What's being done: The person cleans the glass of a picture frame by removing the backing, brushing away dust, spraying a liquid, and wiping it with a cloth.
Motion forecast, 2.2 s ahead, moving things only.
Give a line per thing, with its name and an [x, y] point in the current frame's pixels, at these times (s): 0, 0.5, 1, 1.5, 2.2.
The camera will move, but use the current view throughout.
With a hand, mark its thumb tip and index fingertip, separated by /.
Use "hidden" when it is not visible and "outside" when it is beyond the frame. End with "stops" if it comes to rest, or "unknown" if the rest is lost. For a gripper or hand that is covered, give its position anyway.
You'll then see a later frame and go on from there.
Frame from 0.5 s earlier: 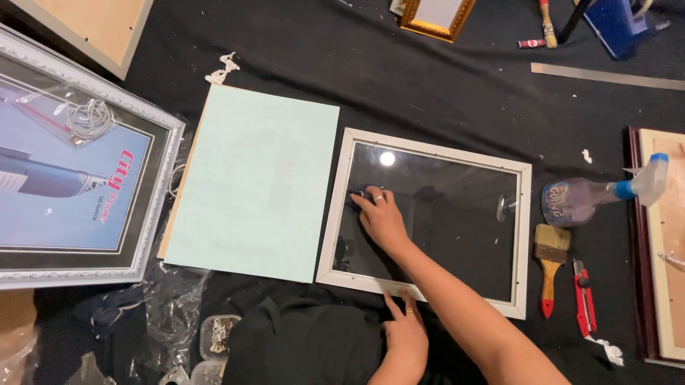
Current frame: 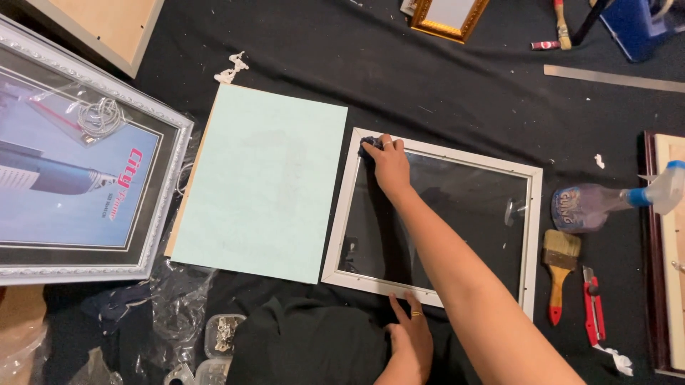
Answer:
small dark wiping cloth: [370, 144] [373, 143] [365, 176] [355, 222] [348, 266]
left hand: [418, 327]/[413, 301] [419, 330]/[414, 303] [420, 328]/[417, 299] [425, 339]/[426, 301] [418, 344]/[420, 308]
right hand: [384, 158]/[366, 145] [386, 156]/[367, 144] [380, 187]/[358, 177] [368, 236]/[350, 221] [360, 276]/[352, 276]

